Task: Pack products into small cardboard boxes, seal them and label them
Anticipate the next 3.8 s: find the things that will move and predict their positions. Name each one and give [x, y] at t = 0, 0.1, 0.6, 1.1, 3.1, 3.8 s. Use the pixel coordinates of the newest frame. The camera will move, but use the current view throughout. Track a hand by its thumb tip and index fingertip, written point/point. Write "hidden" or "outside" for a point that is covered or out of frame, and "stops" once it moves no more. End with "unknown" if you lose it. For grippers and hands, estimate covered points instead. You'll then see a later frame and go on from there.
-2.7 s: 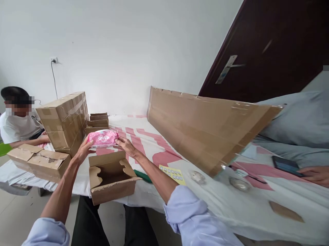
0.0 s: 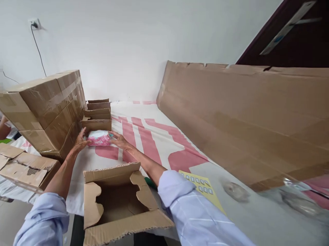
pink wipes packet: [100, 139] [101, 138] [101, 135] [101, 128] hidden hidden
small open cardboard box: [121, 204] [121, 204] [121, 204] [122, 208] [93, 127] hidden
left hand: [93, 143]/[89, 128] [94, 145]/[91, 134] [105, 149]/[106, 141] [105, 140]/[104, 130] [102, 136]/[100, 136] unknown

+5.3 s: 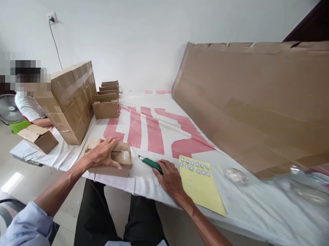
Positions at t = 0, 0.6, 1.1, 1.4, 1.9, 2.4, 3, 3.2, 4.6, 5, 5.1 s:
small taped cardboard box: [110, 159] [110, 159] [114, 163] [121, 161] [120, 161] [116, 166] [116, 167] [116, 167] hidden hidden hidden
left hand: [117, 166]/[120, 141] [96, 169]/[97, 148] [98, 180]/[96, 151] [106, 178]/[97, 148] [109, 179]/[103, 154] [118, 180]/[110, 154] stops
right hand: [155, 167]/[155, 163] [153, 167]/[154, 161] [133, 167]/[130, 156] [148, 168]/[144, 156] [150, 156]/[144, 149] [116, 153]/[116, 156] [115, 154]/[116, 157] [114, 154]/[115, 158] [189, 164]/[189, 166] [187, 163]/[186, 166] [187, 163]/[186, 166]

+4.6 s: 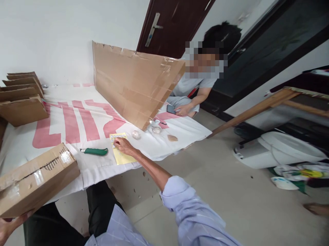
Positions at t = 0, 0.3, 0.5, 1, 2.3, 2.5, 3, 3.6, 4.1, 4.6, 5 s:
small taped cardboard box: hidden hidden hidden [40, 181] [51, 188] [49, 189] [48, 191] [50, 189] [50, 191] [50, 194] [49, 195]
green utility knife: [95, 151] [95, 151] [95, 151] [95, 151] [95, 151] [95, 151] [95, 151] [96, 158] [96, 153] [46, 174] [45, 177]
right hand: [115, 145]/[116, 146] [115, 145]/[115, 147] [115, 145]/[115, 147] [116, 142]/[115, 145] [80, 170]/[75, 168] [79, 173]/[73, 171] [79, 176]/[73, 172] [100, 161]/[99, 159] [100, 154]/[101, 154] [48, 173]/[54, 173] [46, 180]/[48, 179]

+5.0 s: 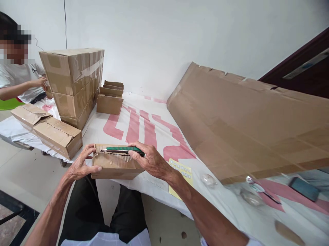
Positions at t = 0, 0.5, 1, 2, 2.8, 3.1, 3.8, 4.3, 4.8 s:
green utility knife: [122, 149] [123, 149] [122, 150] [127, 150] [169, 146] [174, 148] [175, 145] [150, 163] [152, 165]
left hand: [101, 168]/[100, 152] [101, 166]/[99, 155] [102, 167]/[100, 158] [102, 166]/[100, 151] [102, 164]/[100, 149] [102, 163]/[101, 148] [101, 163]/[99, 142] stops
right hand: [128, 152]/[125, 152] [130, 151]/[128, 153] [127, 151]/[124, 152] [130, 151]/[129, 153] [173, 147]/[169, 149] [177, 151]/[173, 151] [179, 147]/[175, 149] [153, 168]/[150, 160] [123, 166]/[122, 157]

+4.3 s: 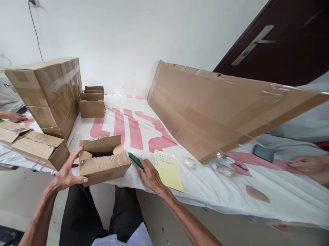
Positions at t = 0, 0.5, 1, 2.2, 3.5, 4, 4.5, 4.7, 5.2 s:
small taped cardboard box: [104, 162] [99, 163] [101, 165] [101, 166] [104, 163] [105, 167] [104, 169] [103, 164] [104, 157]
blue and white snack bag: hidden hidden [103, 164] [103, 164] [103, 164] [103, 165] [104, 167] [104, 162] [112, 137]
left hand: [88, 177]/[83, 148] [87, 180]/[83, 150] [86, 179]/[83, 150] [89, 179]/[85, 151] [92, 170]/[88, 151] [96, 172]/[94, 157] [91, 195]/[88, 153] [92, 189]/[86, 151] [86, 164]/[79, 135]
right hand: [140, 165]/[136, 157] [108, 169]/[106, 160] [119, 177]/[114, 182] [116, 166]/[116, 169] [123, 161]/[123, 161] [113, 168]/[114, 162] [111, 159]/[113, 163] [112, 155]/[113, 157] [123, 127]/[121, 133]

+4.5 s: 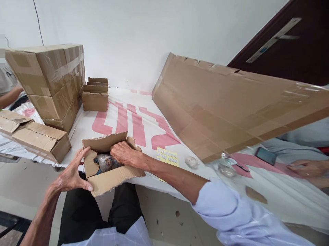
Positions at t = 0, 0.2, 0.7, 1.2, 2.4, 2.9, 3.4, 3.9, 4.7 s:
small taped cardboard box: [110, 165] [108, 159] [110, 152] [130, 167] [130, 167] [130, 167] [130, 167] [130, 167] [110, 142]
blue and white snack bag: [107, 162] [107, 157] [119, 131] [121, 139] [102, 109] [106, 95] [107, 88] [108, 106] [101, 105]
left hand: [94, 189]/[91, 147] [94, 183]/[89, 144] [89, 158]/[82, 128] [105, 143]/[106, 125] [94, 114]/[88, 114] [90, 102]/[89, 104] [88, 96]/[86, 98] [95, 110]/[92, 109] [87, 156]/[84, 138]
right hand: [114, 154]/[115, 158] [115, 149]/[115, 152] [130, 122]/[127, 127] [135, 118]/[124, 126] [115, 105]/[112, 109] [123, 96]/[120, 93] [130, 89]/[125, 85] [118, 107]/[120, 106] [106, 105]/[108, 104]

